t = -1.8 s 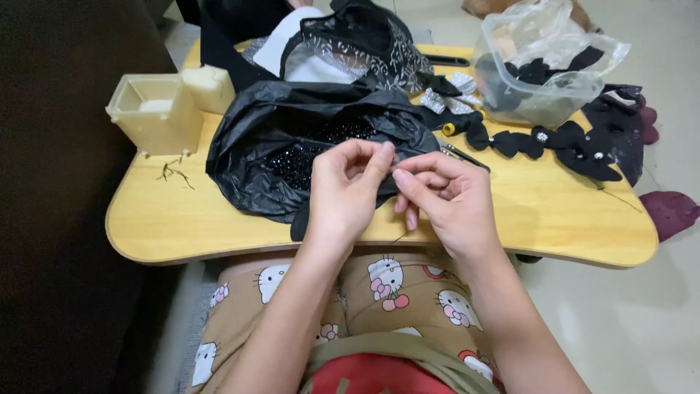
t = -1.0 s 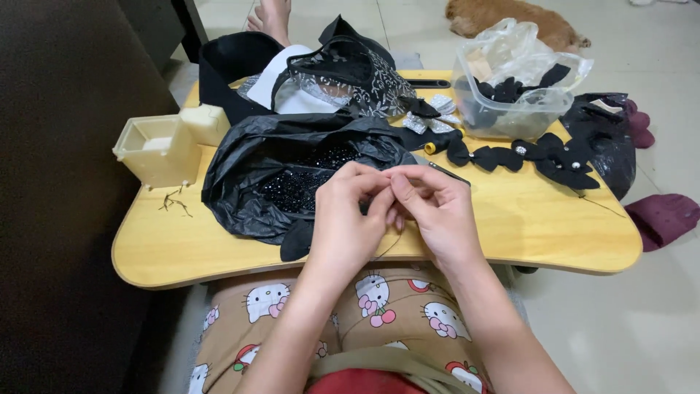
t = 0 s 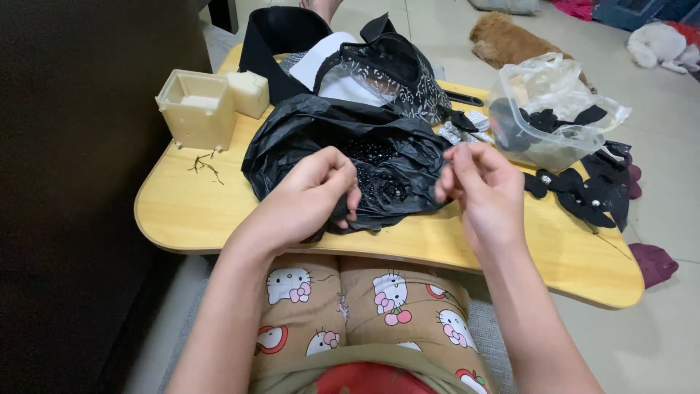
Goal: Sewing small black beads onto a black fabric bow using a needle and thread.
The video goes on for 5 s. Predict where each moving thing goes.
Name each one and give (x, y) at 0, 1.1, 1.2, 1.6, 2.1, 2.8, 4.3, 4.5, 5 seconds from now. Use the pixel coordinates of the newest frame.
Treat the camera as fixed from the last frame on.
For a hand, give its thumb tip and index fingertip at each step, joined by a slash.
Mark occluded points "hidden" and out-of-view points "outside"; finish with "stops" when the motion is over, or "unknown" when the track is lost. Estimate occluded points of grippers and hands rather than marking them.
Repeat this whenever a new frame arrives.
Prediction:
black fabric bow: (315, 234) (343, 237) (381, 241) (384, 231) (361, 196) (381, 208) (390, 209) stops
sewing needle with black thread: (446, 160) (375, 169) (385, 166) (402, 155) (398, 181) (396, 177) stops
left hand: (350, 168)/(356, 191) (336, 146)/(364, 178) (364, 175)/(374, 188) (391, 233)/(395, 212) (363, 179)/(378, 173) (385, 190)/(390, 186) (384, 180)/(390, 174) (386, 180)/(392, 174) (391, 181)/(391, 178)
right hand: (461, 147)/(449, 153) (377, 174)/(390, 188) (386, 167)/(401, 185) (405, 156)/(411, 174) (407, 186)/(406, 193) (409, 186)/(397, 180) (413, 182)/(406, 175) (411, 181)/(411, 172) (413, 180)/(410, 180)

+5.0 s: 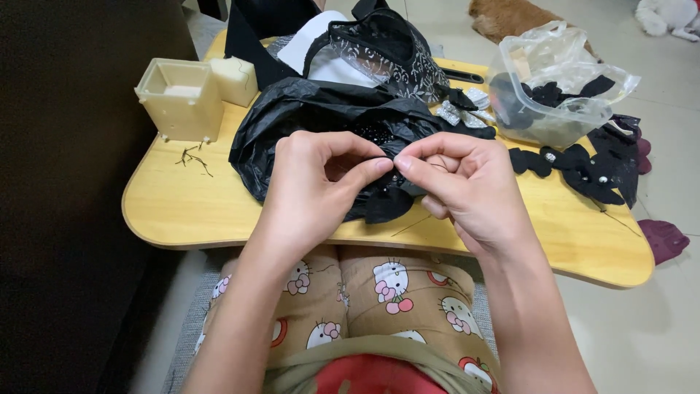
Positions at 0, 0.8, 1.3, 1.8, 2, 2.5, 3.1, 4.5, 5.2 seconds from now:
black fabric bow: (384, 196) (396, 197) (393, 198) (376, 193) (366, 191) (354, 190) (378, 186) (383, 187) (376, 187)
sewing needle with black thread: (393, 161) (394, 160) (394, 161) (424, 154) (451, 155) (486, 139) (433, 139) (404, 148) (385, 156)
left hand: (383, 166)/(382, 164) (388, 171)/(385, 158) (380, 172)/(379, 159) (365, 165)/(364, 154) (352, 161)/(349, 150) (340, 159)/(340, 150) (363, 156)/(360, 141) (370, 161)/(368, 148) (368, 159)/(367, 151)
right hand: (407, 165)/(403, 165) (410, 162)/(408, 163) (410, 166)/(408, 165) (436, 158)/(431, 170) (460, 161)/(460, 178) (491, 145)/(491, 157) (443, 138)/(432, 149) (423, 151)/(410, 156) (403, 172)/(394, 179)

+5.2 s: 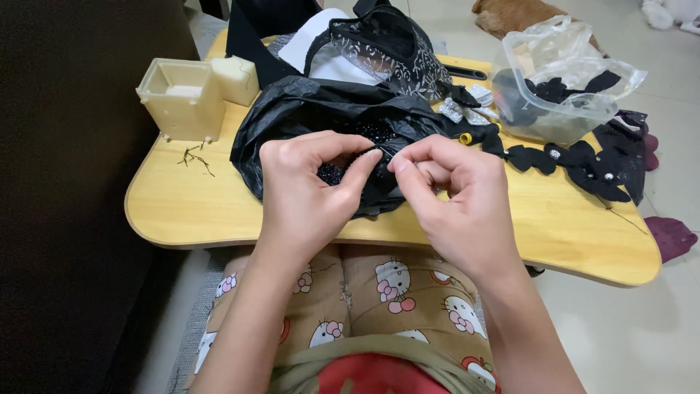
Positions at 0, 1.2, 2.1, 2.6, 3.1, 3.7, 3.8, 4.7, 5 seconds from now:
black fabric bow: (376, 185) (377, 186) (379, 188) (369, 190) (379, 190) (417, 188) (418, 190) (390, 213) (365, 211)
sewing needle with black thread: (386, 153) (387, 154) (388, 154) (384, 155) (388, 140) (413, 153) (410, 154) (403, 175) (391, 183)
left hand: (369, 157)/(367, 148) (370, 156)/(366, 146) (376, 158)/(373, 146) (367, 151)/(368, 138) (379, 153)/(384, 141) (407, 186)/(417, 169) (404, 188)/(412, 170) (386, 187)/(388, 187) (380, 181)/(382, 179)
right hand: (404, 169)/(395, 177) (399, 168)/(393, 176) (398, 168)/(389, 175) (389, 182)/(377, 166) (396, 169)/(398, 163) (422, 155)/(411, 155) (419, 160)/(408, 159) (414, 178)/(412, 173) (399, 197)/(395, 192)

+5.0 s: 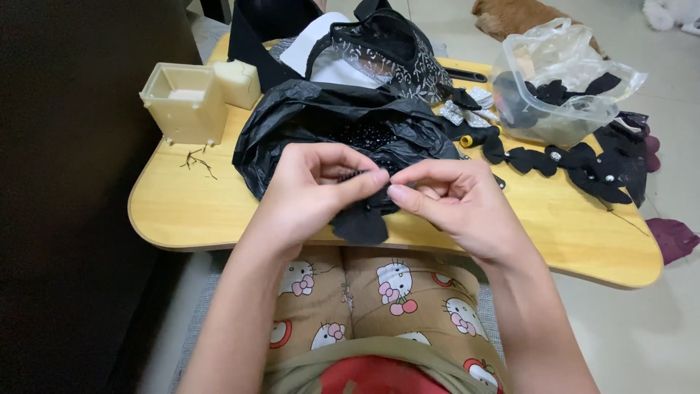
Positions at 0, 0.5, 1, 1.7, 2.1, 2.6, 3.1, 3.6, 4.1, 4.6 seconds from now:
black fabric bow: (364, 210) (366, 165) (359, 149) (353, 156) (360, 160) (369, 173) stops
sewing needle with black thread: (389, 182) (398, 146) (389, 145) (405, 161) stops
left hand: (379, 180)/(380, 178) (352, 125)/(370, 125) (375, 139)/(382, 137) (363, 140)/(368, 144) (370, 146)/(378, 149) (385, 157)/(391, 167) stops
right hand: (398, 196)/(394, 191) (411, 158)/(402, 152) (397, 158)/(391, 150) (419, 163)/(411, 165) (416, 166)/(410, 162) (416, 154)/(412, 156) stops

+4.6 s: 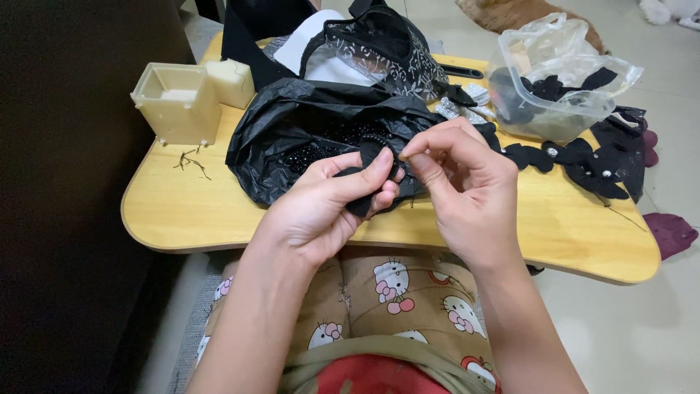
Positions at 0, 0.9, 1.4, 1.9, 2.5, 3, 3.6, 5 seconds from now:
black fabric bow: (367, 175) (368, 176) (373, 187) (346, 181) (355, 183) (361, 191) (359, 196) (360, 204)
sewing needle with black thread: (398, 159) (394, 158) (391, 169) (495, 118) (420, 146) (393, 166) (393, 178) (394, 184)
left hand: (381, 159)/(388, 168) (377, 155)/(392, 167) (391, 179)/(393, 179) (372, 177)/(369, 180) (367, 161)/(378, 173) (373, 167)/(385, 181) (378, 174)/(385, 189) (383, 190)/(380, 205)
right hand: (409, 157)/(408, 158) (401, 160)/(401, 152) (396, 174)/(400, 165) (531, 118)/(505, 124) (432, 149)/(426, 142) (408, 163)/(403, 158) (405, 178)/(400, 172) (402, 176)/(397, 180)

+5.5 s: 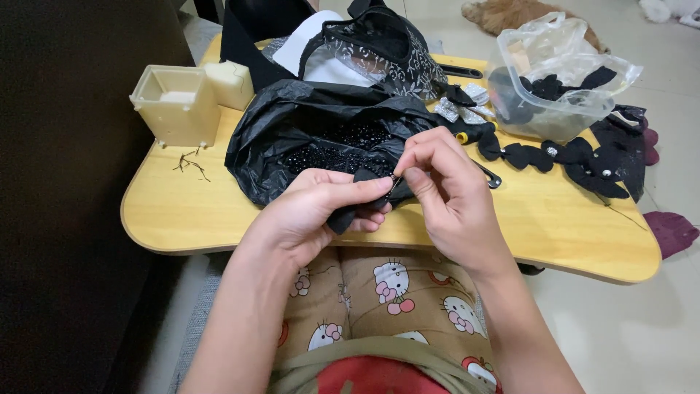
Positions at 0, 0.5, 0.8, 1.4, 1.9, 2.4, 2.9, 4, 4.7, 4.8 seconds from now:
black fabric bow: (359, 200) (354, 190) (355, 174) (324, 148) (348, 162) (379, 191) (382, 196) (380, 212) (351, 203) (348, 207)
sewing needle with black thread: (395, 184) (391, 173) (378, 165) (429, 161) (435, 140) (396, 157) (400, 160) (393, 174) (437, 159) (433, 160)
left hand: (380, 185)/(377, 201) (371, 172)/(376, 184) (368, 157)/(372, 159) (322, 128)/(314, 125) (348, 143)/(338, 130) (391, 164)/(383, 151) (391, 170)/(387, 158) (375, 175)/(380, 173) (343, 172)/(351, 174) (340, 174)/(345, 176)
right hand: (405, 171)/(401, 175) (401, 173)/(393, 166) (384, 173)/(386, 177) (442, 170)/(434, 179) (439, 149)/(434, 143) (398, 164)/(388, 169) (400, 173)/(389, 175) (404, 168)/(397, 181) (457, 160)/(448, 170) (450, 162)/(442, 171)

